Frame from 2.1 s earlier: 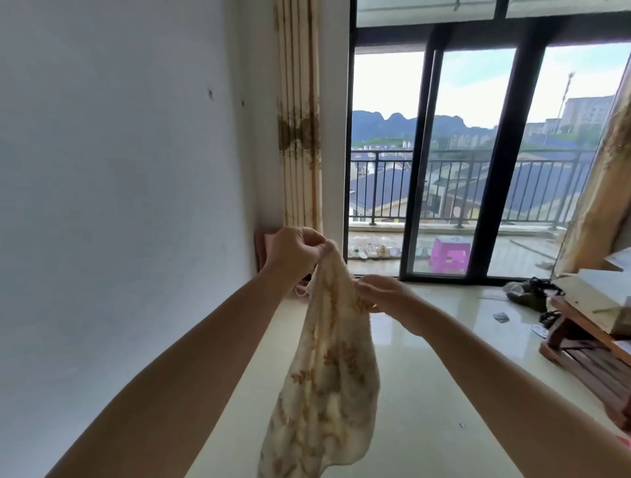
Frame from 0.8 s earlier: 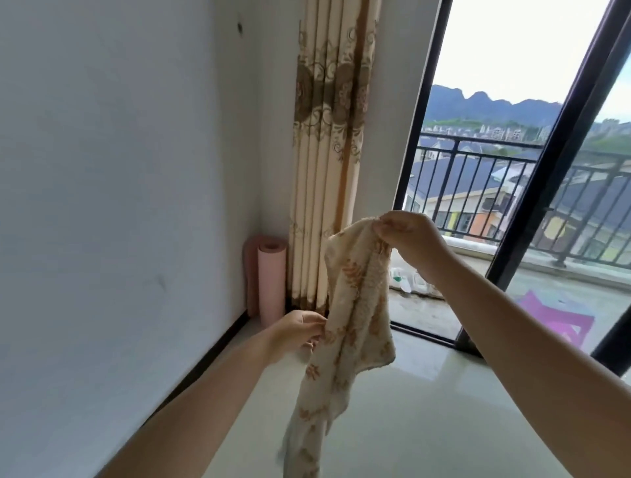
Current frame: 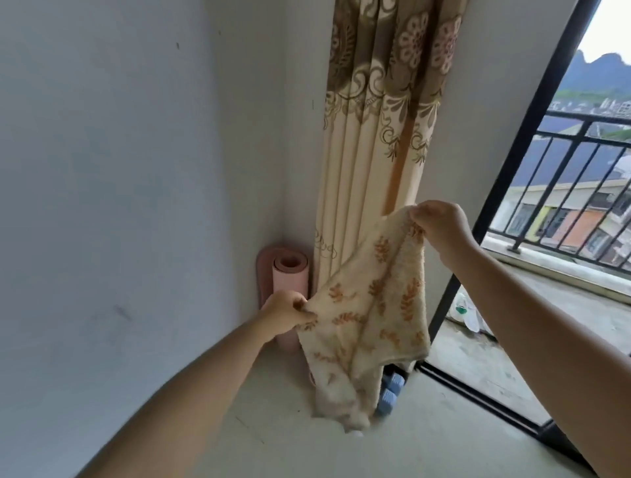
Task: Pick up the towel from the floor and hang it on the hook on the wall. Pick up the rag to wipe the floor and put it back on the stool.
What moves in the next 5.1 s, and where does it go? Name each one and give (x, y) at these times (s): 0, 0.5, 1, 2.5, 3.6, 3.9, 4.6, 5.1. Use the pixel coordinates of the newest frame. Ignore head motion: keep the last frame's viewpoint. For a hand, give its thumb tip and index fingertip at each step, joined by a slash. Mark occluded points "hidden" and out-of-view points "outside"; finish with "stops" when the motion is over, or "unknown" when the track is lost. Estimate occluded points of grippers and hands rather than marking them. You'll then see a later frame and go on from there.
cream towel with orange leaf pattern: (367, 317) (237, 227) (147, 168) (71, 8) (78, 38) (95, 89) hidden hidden
left hand: (316, 316)/(307, 317) (220, 171)/(222, 168) (126, 83)/(127, 78) outside (1, 26)/outside outside outside unknown
right hand: (412, 208)/(404, 209) (296, 188)/(295, 190) (136, 110)/(136, 113) outside (56, 29)/(47, 34) (19, 206)/outside outside unknown

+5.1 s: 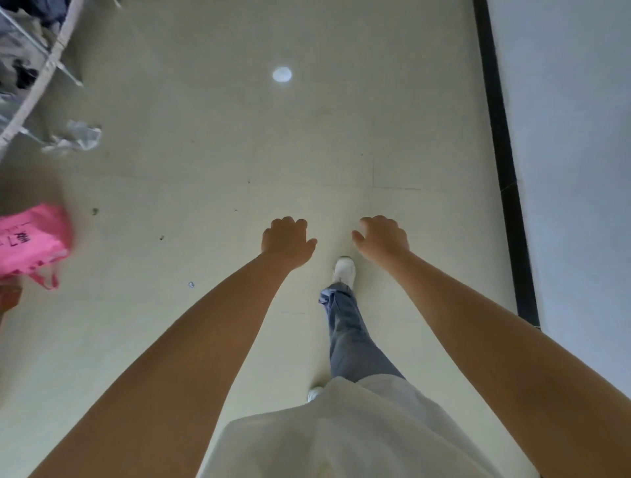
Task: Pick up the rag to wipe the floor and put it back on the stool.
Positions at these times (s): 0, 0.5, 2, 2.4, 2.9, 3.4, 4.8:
left hand: (313, 235)/(299, 224) (303, 98)/(290, 102) outside outside outside outside outside
right hand: (356, 228)/(366, 227) (336, 95)/(343, 99) outside outside outside outside outside

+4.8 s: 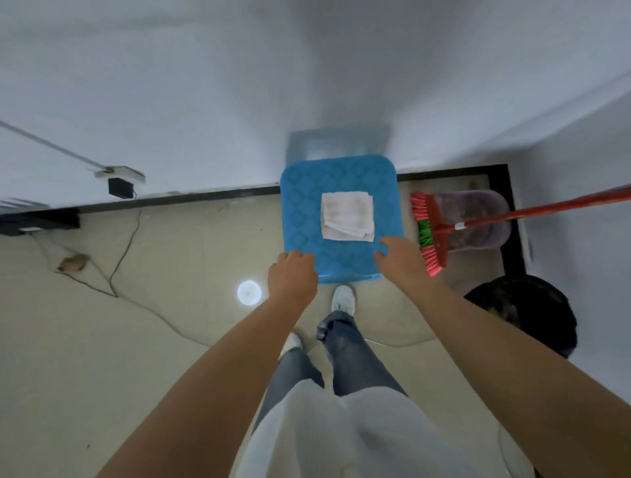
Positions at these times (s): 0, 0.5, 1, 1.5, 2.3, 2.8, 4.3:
folded white rag: (347, 216) (347, 214) (347, 213) (361, 283) outside outside outside
left hand: (311, 264)/(308, 256) (326, 258)/(329, 239) (312, 244)/(324, 237) (311, 283)/(326, 284) outside outside outside
right hand: (377, 250)/(381, 238) (374, 250)/(368, 239) (372, 238)/(367, 241) (375, 307)/(368, 307) outside outside outside

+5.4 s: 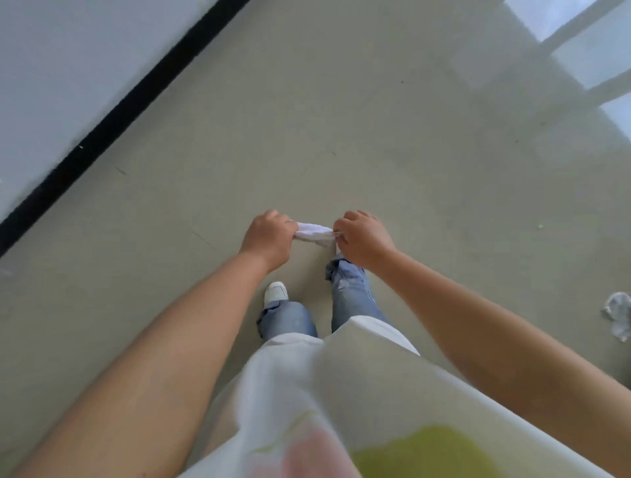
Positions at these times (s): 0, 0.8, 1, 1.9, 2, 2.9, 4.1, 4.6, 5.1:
folded white rag: (314, 234) (228, 163) (236, 183) (228, 180) (222, 177) (246, 194) (269, 158) (240, 191) (244, 145)
left hand: (284, 231)/(288, 226) (218, 196)/(219, 185) (242, 217)/(240, 210) (220, 189)/(223, 192) (214, 186)/(219, 191) (235, 201)/(239, 203) (257, 164)/(260, 170) (233, 198)/(236, 201) (237, 151)/(235, 147)
right hand: (341, 229)/(334, 224) (252, 155)/(246, 156) (267, 183)/(261, 184) (243, 174)/(235, 172) (242, 172)/(232, 170) (260, 181)/(248, 182) (285, 153)/(278, 149) (254, 182)/(244, 177) (250, 134)/(245, 133)

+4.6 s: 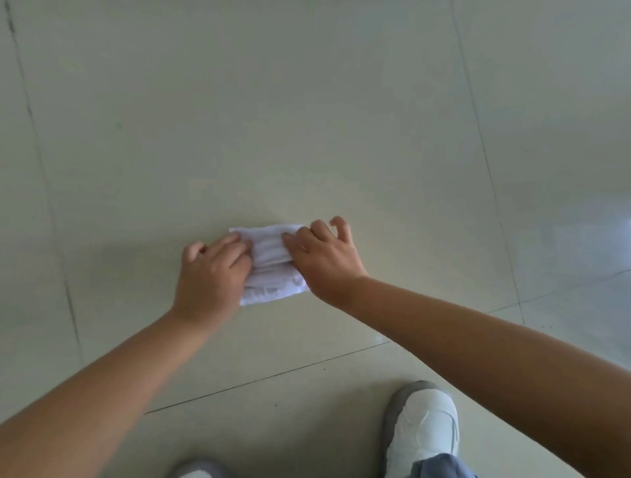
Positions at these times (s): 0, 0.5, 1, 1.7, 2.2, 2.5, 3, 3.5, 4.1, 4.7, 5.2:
folded white rag: (269, 263) (352, 171) (274, 228) (342, 198) (270, 280) (350, 225) (222, 262) (369, 238) (312, 155) (335, 166) (206, 78)
left hand: (240, 271)/(243, 278) (330, 174)/(328, 161) (242, 239)/(238, 244) (316, 210)/(305, 223) (221, 307)/(220, 300) (314, 269)/(315, 251) (196, 275)/(193, 272) (344, 242)/(339, 259) (280, 160)/(276, 172) (301, 151)/(297, 172) (167, 79)/(171, 97)
right hand: (316, 263)/(301, 239) (383, 160)/(373, 150) (325, 239)/(306, 218) (378, 203)/(365, 180) (319, 310)/(300, 287) (383, 223)/(370, 210) (271, 265)/(250, 244) (400, 241)/(388, 224) (349, 155)/(338, 122) (359, 195)/(361, 179) (238, 79)/(242, 48)

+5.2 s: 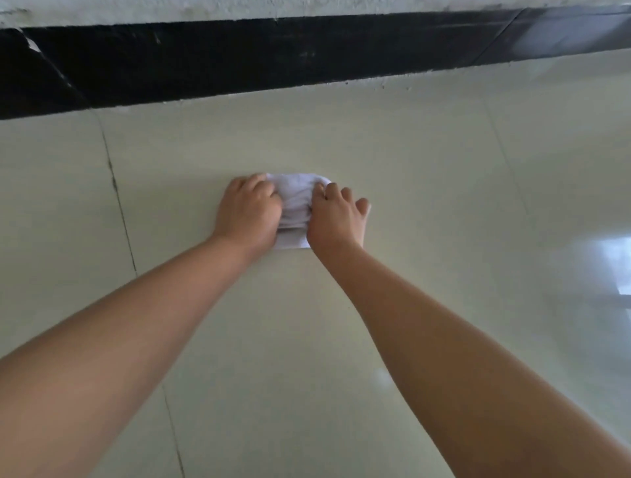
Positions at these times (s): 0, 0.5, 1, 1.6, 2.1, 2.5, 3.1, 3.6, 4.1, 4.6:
folded white rag: (295, 209) (368, 287) (225, 211) (377, 222) (268, 193) (407, 314) (502, 273) (415, 289) (470, 198) (435, 267)
left hand: (266, 219)/(259, 226) (338, 300)/(325, 306) (182, 234)/(180, 237) (352, 217)/(354, 214) (236, 202)/(222, 210) (383, 298)/(367, 308) (487, 263)/(481, 250) (387, 290)/(371, 288) (457, 196)/(447, 186) (404, 271)/(387, 280)
right hand: (326, 208)/(323, 176) (393, 299)/(390, 281) (264, 202)/(252, 183) (405, 225)/(395, 213) (305, 187)/(293, 170) (441, 359)/(433, 319) (528, 275)/(517, 244) (457, 298)/(432, 285) (500, 188)/(482, 175) (464, 282)/(453, 265)

